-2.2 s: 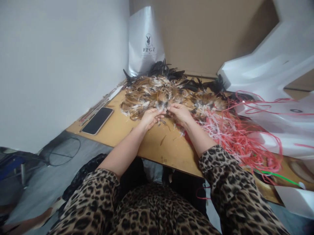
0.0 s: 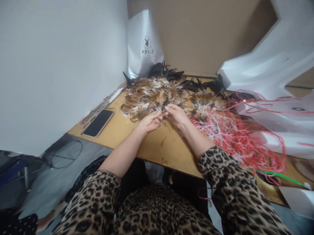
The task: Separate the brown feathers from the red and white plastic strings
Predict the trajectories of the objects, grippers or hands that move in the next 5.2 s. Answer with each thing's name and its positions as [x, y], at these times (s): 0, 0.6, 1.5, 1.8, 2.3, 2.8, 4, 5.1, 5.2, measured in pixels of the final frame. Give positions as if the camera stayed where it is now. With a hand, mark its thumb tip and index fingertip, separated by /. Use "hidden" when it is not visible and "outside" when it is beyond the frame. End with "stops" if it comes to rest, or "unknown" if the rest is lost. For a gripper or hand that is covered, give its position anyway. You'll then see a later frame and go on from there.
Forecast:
bunch of brown feathers: [161, 103] [158, 102] [163, 103] [164, 103] [165, 104] [165, 104] [163, 104] [151, 97] [151, 97]
left hand: [161, 113]/[162, 111] [160, 110]/[160, 110] [165, 112]/[164, 115] [165, 114]/[165, 117] [165, 115]/[165, 117] [165, 115]/[165, 116] [164, 112]/[164, 115] [154, 105]/[154, 107] [154, 105]/[154, 107]
right hand: [165, 108]/[167, 109] [165, 107]/[164, 109] [163, 108]/[165, 112] [163, 109]/[166, 114] [162, 111]/[166, 115] [162, 111]/[165, 115] [164, 110]/[165, 113] [161, 119]/[162, 121] [160, 121]/[162, 122]

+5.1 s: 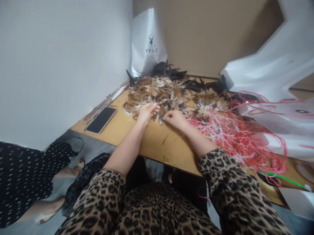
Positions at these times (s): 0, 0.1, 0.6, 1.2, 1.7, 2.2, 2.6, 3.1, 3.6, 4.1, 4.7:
bunch of brown feathers: [154, 96] [154, 96] [155, 97] [164, 101] [165, 101] [165, 101] [168, 101] [160, 98] [158, 97] [159, 98] [166, 94]
left hand: [157, 104]/[157, 106] [157, 104]/[157, 106] [157, 105]/[157, 106] [163, 110]/[164, 111] [164, 111]/[163, 112] [165, 109]/[164, 111] [167, 112]/[166, 114] [160, 107]/[160, 109] [158, 106]/[158, 108] [160, 107]/[159, 108] [168, 101]/[169, 101]
right hand: [164, 118]/[164, 120] [162, 119]/[164, 121] [166, 115]/[166, 116] [165, 109]/[167, 112] [165, 109]/[167, 110] [168, 106]/[170, 110] [167, 107]/[169, 111] [176, 103]/[175, 103] [182, 106]/[181, 108] [181, 110]/[180, 111] [179, 99]/[177, 100]

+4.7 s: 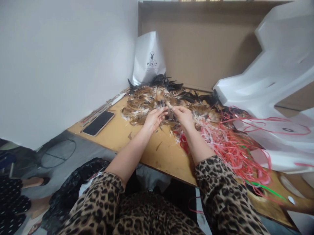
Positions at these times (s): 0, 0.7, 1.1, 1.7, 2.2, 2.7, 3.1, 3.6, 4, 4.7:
bunch of brown feathers: [162, 103] [163, 106] [165, 107] [165, 106] [166, 106] [169, 106] [170, 107] [171, 108] [166, 106] [165, 106]
left hand: [163, 110]/[164, 109] [164, 114]/[163, 117] [166, 114]/[165, 116] [165, 115]/[166, 116] [166, 116]/[165, 117] [168, 117]/[167, 118] [168, 118]/[167, 120] [168, 119]/[168, 121] [164, 114]/[165, 115] [164, 115]/[165, 116]
right hand: [173, 108]/[172, 109] [165, 118]/[165, 119] [163, 118]/[165, 120] [167, 113]/[167, 113] [166, 113]/[166, 114] [166, 114]/[168, 116] [166, 115]/[169, 117] [166, 115]/[168, 118] [164, 117]/[165, 112] [166, 117]/[166, 114]

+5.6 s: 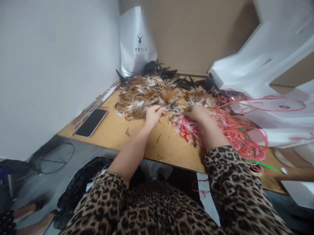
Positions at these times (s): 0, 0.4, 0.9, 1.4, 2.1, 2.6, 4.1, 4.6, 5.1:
bunch of brown feathers: [169, 99] [169, 96] [172, 101] [175, 103] [168, 98] [169, 100] [172, 107] [172, 107] [181, 113]
red plastic string: [184, 117] [188, 109] [184, 109] [177, 113] [170, 103] [171, 105] [171, 116] [171, 119] [177, 121]
left hand: [165, 108]/[165, 110] [164, 106]/[165, 108] [168, 112]/[170, 112] [172, 116]/[174, 114] [164, 110]/[165, 108] [165, 110]/[166, 109] [172, 115]/[170, 118] [172, 121]/[170, 124] [178, 125]/[176, 126]
right hand: [185, 113]/[186, 113] [187, 105]/[188, 106] [188, 102]/[189, 103] [178, 105]/[179, 107] [204, 86]/[204, 87] [192, 94]/[192, 93] [172, 112]/[171, 115] [172, 118]/[174, 120] [176, 118]/[177, 119]

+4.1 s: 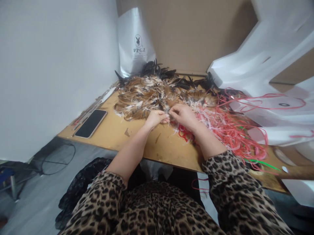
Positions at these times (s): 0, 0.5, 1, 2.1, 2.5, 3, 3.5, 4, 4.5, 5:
bunch of brown feathers: [170, 106] [171, 107] [179, 113] [171, 104] [175, 107] [173, 105] [172, 105] [175, 105] [174, 106] [172, 106]
red plastic string: [169, 116] [169, 119] [175, 121] [166, 114] [171, 118] [169, 113] [167, 114] [170, 115] [168, 113] [167, 114]
left hand: [170, 115]/[169, 118] [171, 121]/[168, 123] [177, 125]/[175, 126] [167, 111]/[167, 113] [172, 121]/[171, 124] [169, 112]/[169, 112] [168, 113]/[168, 114] [169, 114]/[169, 117] [166, 109]/[167, 110] [169, 113]/[167, 112]
right hand: [171, 112]/[170, 114] [171, 118]/[172, 120] [175, 118]/[175, 119] [168, 115]/[168, 118] [171, 116]/[172, 118] [169, 110]/[171, 111] [167, 111]/[169, 113] [171, 110]/[174, 112] [168, 112]/[172, 112] [168, 112]/[169, 113]

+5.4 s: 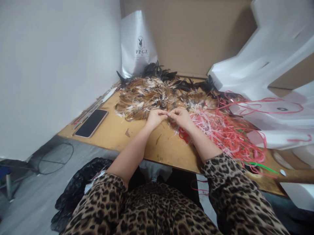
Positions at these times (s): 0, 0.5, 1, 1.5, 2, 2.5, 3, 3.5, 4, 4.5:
right hand: [167, 113]/[169, 116] [172, 111]/[171, 110] [172, 114]/[171, 115] [170, 116]/[169, 117] [170, 116]/[168, 114] [170, 117]/[170, 118] [171, 117]/[167, 115] [171, 117]/[169, 119] stops

